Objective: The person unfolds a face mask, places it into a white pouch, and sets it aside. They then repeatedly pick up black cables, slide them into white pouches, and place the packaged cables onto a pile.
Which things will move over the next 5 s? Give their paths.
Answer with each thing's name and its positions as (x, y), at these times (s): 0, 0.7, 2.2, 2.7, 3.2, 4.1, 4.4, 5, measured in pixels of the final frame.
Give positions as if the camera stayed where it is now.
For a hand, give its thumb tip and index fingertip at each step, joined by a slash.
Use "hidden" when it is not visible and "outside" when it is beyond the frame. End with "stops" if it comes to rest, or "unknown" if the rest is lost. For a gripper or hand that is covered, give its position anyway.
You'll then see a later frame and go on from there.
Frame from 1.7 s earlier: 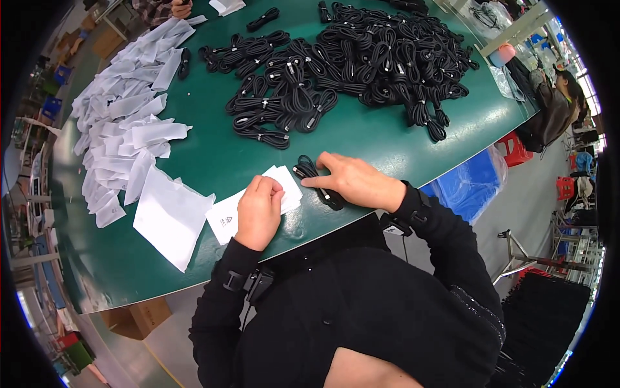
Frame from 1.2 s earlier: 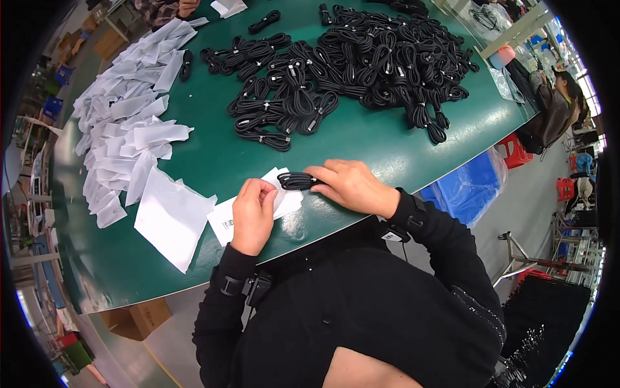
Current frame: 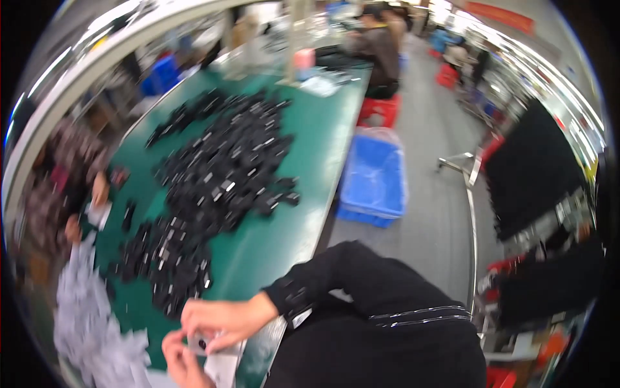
white pouch: (199, 344) hidden (148, 349) stops
coiled black cable: hidden hidden (235, 325) (239, 318) (224, 324) (185, 331) (186, 328) hidden
white pouch: hidden hidden (205, 356) (196, 355) (217, 346) (218, 354) (226, 356) (251, 338)
left hand: (191, 349)/(184, 342) (199, 348)/(191, 341) (230, 337)/(226, 338) (222, 340)/(217, 341) (212, 340)/(208, 343) (172, 337)/(178, 328) (177, 337)/(179, 326) (204, 337)/(195, 329)
right hand: (213, 351)/(194, 337) (203, 265)/(196, 253) (246, 322)/(233, 326) (233, 314)/(241, 318) (238, 329)/(222, 335) (213, 337)/(196, 342) (209, 333)/(203, 335) (195, 327)/(189, 325)

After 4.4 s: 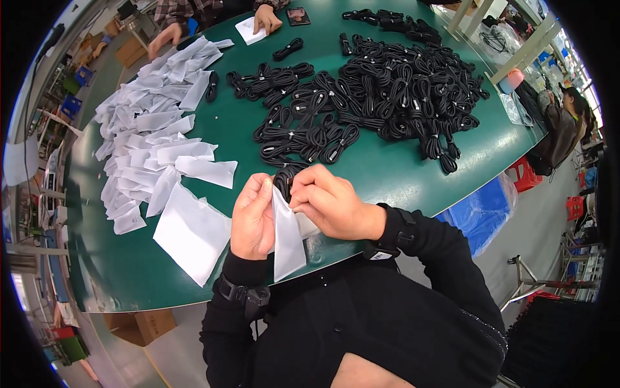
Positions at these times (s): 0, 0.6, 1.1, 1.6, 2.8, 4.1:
white pouch: (287, 236) (338, 240) (327, 230) (305, 216) (189, 191) (189, 191)
coiled black cable: hidden hidden hidden hidden (329, 195) (308, 204)
white pouch: hidden hidden hidden hidden (271, 226) (284, 214)
left hand: (260, 181)/(272, 174) (296, 203)/(295, 189) (296, 199)/(291, 192) (285, 196)/(276, 195) (302, 218)/(299, 214) (284, 199)/(279, 198)
right hand: (300, 203)/(297, 200) (302, 187)/(302, 181) (296, 194)/(294, 187) (302, 188)/(296, 182) (335, 204)/(332, 184) (309, 209)/(300, 186)

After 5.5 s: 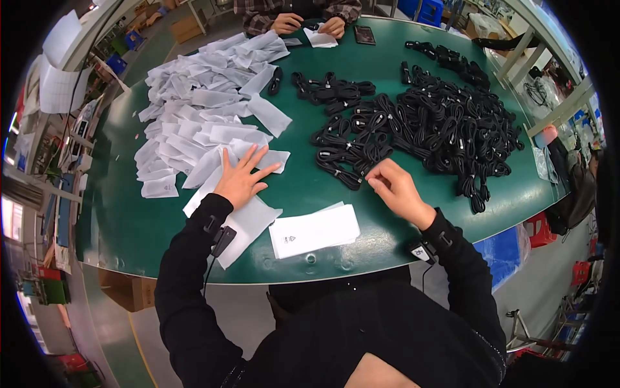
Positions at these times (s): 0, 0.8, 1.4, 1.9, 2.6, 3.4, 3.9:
large white plastic bag: (240, 218) (220, 207) (214, 221) stops
coiled black cable: (339, 173) (341, 163) (359, 180) (368, 202) (365, 234) hidden hidden
white pouch: (314, 231) (314, 231) (314, 231) (305, 229) (336, 232) (293, 160) (287, 140)
left hand: (263, 185)/(276, 163) (250, 224)/(251, 200) (298, 231)/(298, 218) (337, 224)/(334, 221) (337, 226)/(340, 225) (261, 146)/(263, 137) (341, 226)/(340, 220)
right hand: (374, 181)/(374, 178) (350, 187)/(344, 176) (366, 192)/(363, 176) (375, 214)/(370, 194) (359, 233)/(351, 222) (372, 184)/(375, 164) (403, 183)/(406, 171)

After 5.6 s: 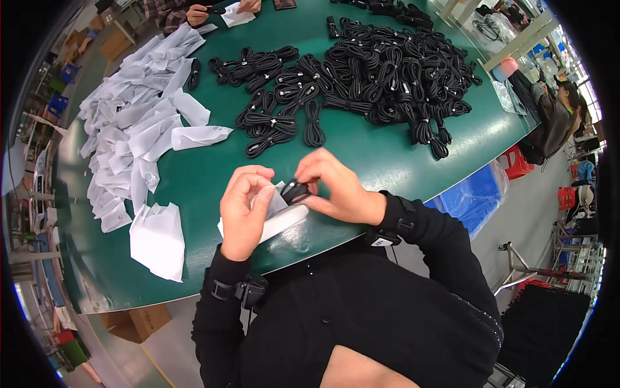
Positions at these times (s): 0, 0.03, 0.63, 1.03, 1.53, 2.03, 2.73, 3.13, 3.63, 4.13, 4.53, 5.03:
white pouch: (274, 203) (274, 201) (184, 153) (170, 156) stops
coiled black cable: (313, 123) (313, 123) (315, 123) (313, 157) (306, 200) (312, 205) (267, 180) (255, 177) (254, 178) hidden hidden hidden
white pouch: hidden hidden (259, 220) (259, 220) (273, 213) (245, 210) (269, 193) (262, 196) (249, 180) (251, 166) (214, 160) (164, 163)
left hand: (272, 189)/(268, 188) (271, 187)/(267, 186) (175, 156)/(166, 145) (290, 206)/(286, 200) (277, 205)/(274, 203) (284, 208)/(281, 205) (248, 175)/(254, 175) (235, 166)/(247, 161) (236, 158)/(253, 155) (235, 151)/(245, 142) (215, 151)/(217, 144) (282, 214)/(278, 199)
right hand: (302, 206)/(288, 186) (300, 206)/(287, 185) (317, 136)/(317, 123) (321, 164)/(320, 148) (322, 207)/(308, 191) (318, 213)/(305, 199) (285, 199)/(275, 179) (270, 191)/(259, 183) (270, 198)/(271, 191) (252, 160)/(259, 155) (271, 110)/(282, 105) (292, 135)/(289, 121)

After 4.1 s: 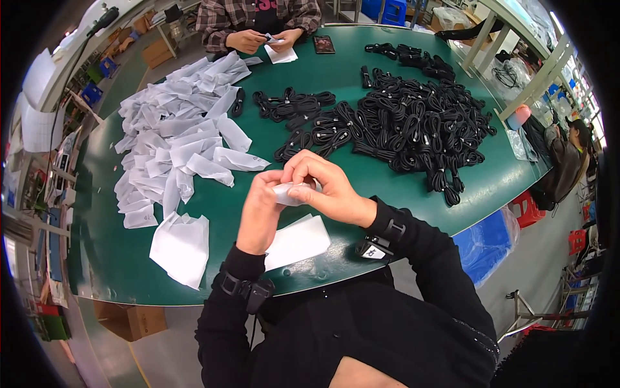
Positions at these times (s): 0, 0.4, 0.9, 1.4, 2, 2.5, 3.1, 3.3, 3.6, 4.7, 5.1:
white pouch: (290, 194) (253, 185) (205, 178) (205, 178) (205, 178) (205, 178) (205, 178) (205, 178) (205, 178) hidden hidden
coiled black cable: hidden hidden (314, 171) (328, 210) (333, 240) (296, 226) hidden hidden hidden hidden hidden
white pouch: (295, 242) (295, 242) (295, 242) (284, 244) (280, 233) (298, 224) (232, 187) (232, 187) (232, 187) (232, 187) hidden
coiled black cable: hidden hidden (307, 186) (307, 186) (307, 186) (307, 186) (319, 195) (332, 213) (336, 223) (316, 213) hidden
white pouch: hidden hidden hidden hidden hidden hidden (279, 243) (281, 244) (303, 239) (294, 220) (231, 169)
coiled black cable: hidden hidden hidden hidden hidden hidden hidden hidden hidden (340, 148) (326, 150)
left hand: (276, 179)/(284, 173) (255, 176)/(256, 170) (305, 243)/(303, 229) (313, 240)/(308, 236) (310, 242)/(311, 240) (284, 212)/(285, 210) (313, 243)/(311, 235) (311, 237)/(308, 234) (304, 236)/(302, 234) (284, 199)/(284, 200) (192, 163)/(197, 158)
right hand: (291, 189)/(297, 186) (308, 149)/(318, 146) (321, 174)/(320, 161) (343, 218)/(335, 200) (338, 244)/(330, 226) (317, 225)/(313, 205) (329, 203)/(322, 185) (343, 218)/(334, 201) (348, 228)/(338, 214) (305, 230)/(294, 215) (340, 159)/(341, 150)

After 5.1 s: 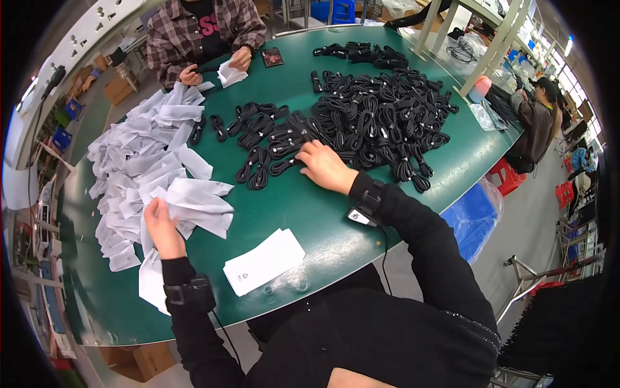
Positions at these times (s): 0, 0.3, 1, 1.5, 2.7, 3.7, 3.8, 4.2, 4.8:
white pouch: (199, 199) (202, 220) (202, 220) (202, 220) (202, 220) (202, 220) (202, 220) (202, 220) hidden
coiled black cable: (286, 164) (283, 177) (301, 215) (301, 249) hidden hidden hidden hidden hidden
white pouch: (263, 262) (263, 262) (256, 260) (248, 256) (218, 224) (227, 213) stops
coiled black cable: hidden hidden (332, 164) (332, 164) (328, 165) (303, 242) (302, 247) (319, 251) (256, 213)
white pouch: hidden hidden hidden hidden (264, 262) (270, 259) (274, 258) (255, 252) (257, 229)
left hand: (161, 199)/(166, 194) (271, 253)/(268, 245) (285, 254)/(280, 251) (279, 253)/(276, 252) (171, 206)/(176, 204) (285, 254)/(281, 252) (281, 254)/(278, 253) (291, 259)/(289, 256) (242, 212)/(245, 213)
right hand: (302, 170)/(302, 160) (300, 181)/(300, 174) (312, 220)/(304, 204) (318, 252)/(306, 239) (338, 171)/(333, 161) (321, 245)/(303, 235) (321, 246)/(303, 238) (310, 251)/(302, 246) (272, 227)/(263, 210)

